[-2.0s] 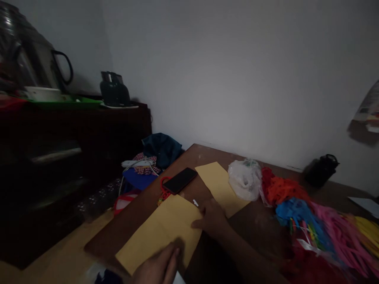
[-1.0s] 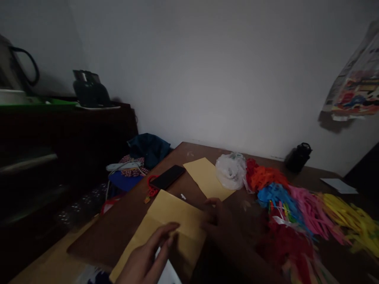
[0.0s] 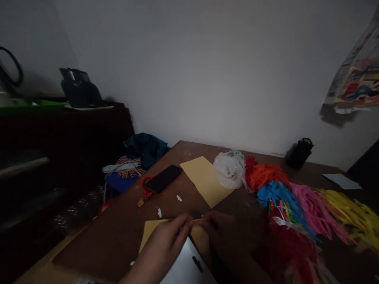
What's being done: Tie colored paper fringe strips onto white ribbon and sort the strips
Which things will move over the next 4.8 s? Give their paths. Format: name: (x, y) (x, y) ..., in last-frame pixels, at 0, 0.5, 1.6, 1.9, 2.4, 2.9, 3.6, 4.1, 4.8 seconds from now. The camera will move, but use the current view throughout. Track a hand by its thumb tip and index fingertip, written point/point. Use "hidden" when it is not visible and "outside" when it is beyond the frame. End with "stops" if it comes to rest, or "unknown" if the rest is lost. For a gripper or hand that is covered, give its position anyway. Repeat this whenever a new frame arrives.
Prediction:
left hand: (192, 222)/(192, 235) (192, 223)/(191, 240) (194, 224)/(192, 241) (193, 224)/(190, 241) (194, 227)/(197, 238) (194, 225)/(193, 239) (195, 226)/(192, 243) (196, 223)/(192, 241) (197, 227)/(197, 238)
right hand: (200, 221)/(197, 228) (201, 228)/(193, 227) (203, 222)/(200, 231) (204, 226)/(199, 225) (204, 228)/(199, 232) (201, 228)/(199, 234) (202, 226)/(197, 228) (201, 236)/(199, 239) (198, 228)/(201, 234)

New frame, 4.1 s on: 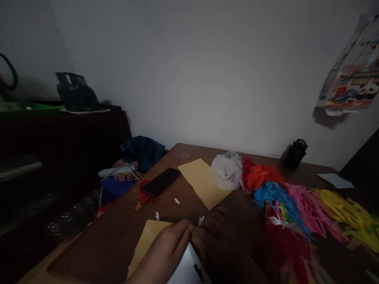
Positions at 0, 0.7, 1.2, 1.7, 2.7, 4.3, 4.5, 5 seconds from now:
yellow paper envelope: (165, 250) (166, 250) (165, 249) (166, 251) (168, 253) (156, 252) stops
white printed plastic pouch: (189, 271) (189, 272) (187, 269) (188, 269) (190, 269) (186, 256) (192, 262) outside
small piece of clear tape: hidden hidden (197, 233) hidden hidden (205, 222) (207, 224) hidden
left hand: (193, 226)/(190, 244) (194, 229)/(194, 240) (191, 226)/(187, 244) (195, 229)/(192, 244) (197, 231)/(196, 242) (186, 203)/(188, 194) (186, 207)/(189, 199) (203, 267)/(205, 244)
right hand: (199, 238)/(196, 241) (195, 231)/(198, 237) (195, 237)/(196, 237) (199, 229)/(200, 242) (203, 226)/(204, 239) (217, 216)/(217, 216) (216, 228)/(219, 222) outside

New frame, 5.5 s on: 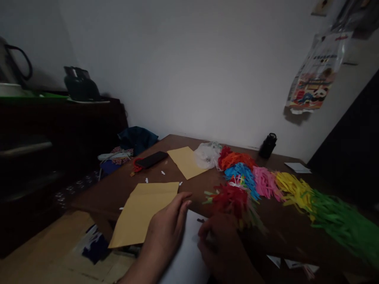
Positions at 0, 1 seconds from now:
white printed plastic pouch: (188, 254) (205, 264)
left hand: (186, 202)/(190, 197) (202, 210)/(207, 204)
right hand: (211, 244)/(203, 238) (203, 238)/(213, 227)

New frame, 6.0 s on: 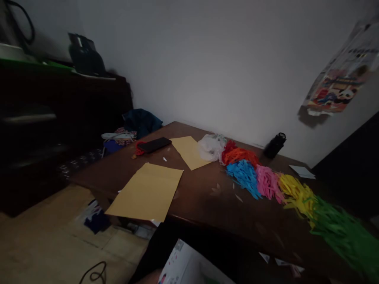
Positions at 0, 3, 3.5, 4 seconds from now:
white printed plastic pouch: hidden (200, 247) (204, 253) (205, 259)

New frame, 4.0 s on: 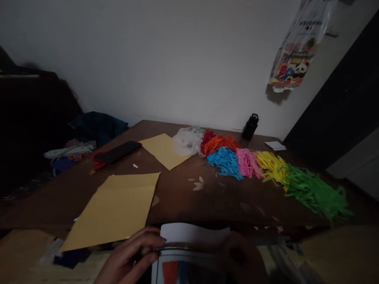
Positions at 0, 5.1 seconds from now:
white printed plastic pouch: (189, 260) (209, 261)
right hand: (220, 254)/(224, 262) (234, 258)/(222, 260)

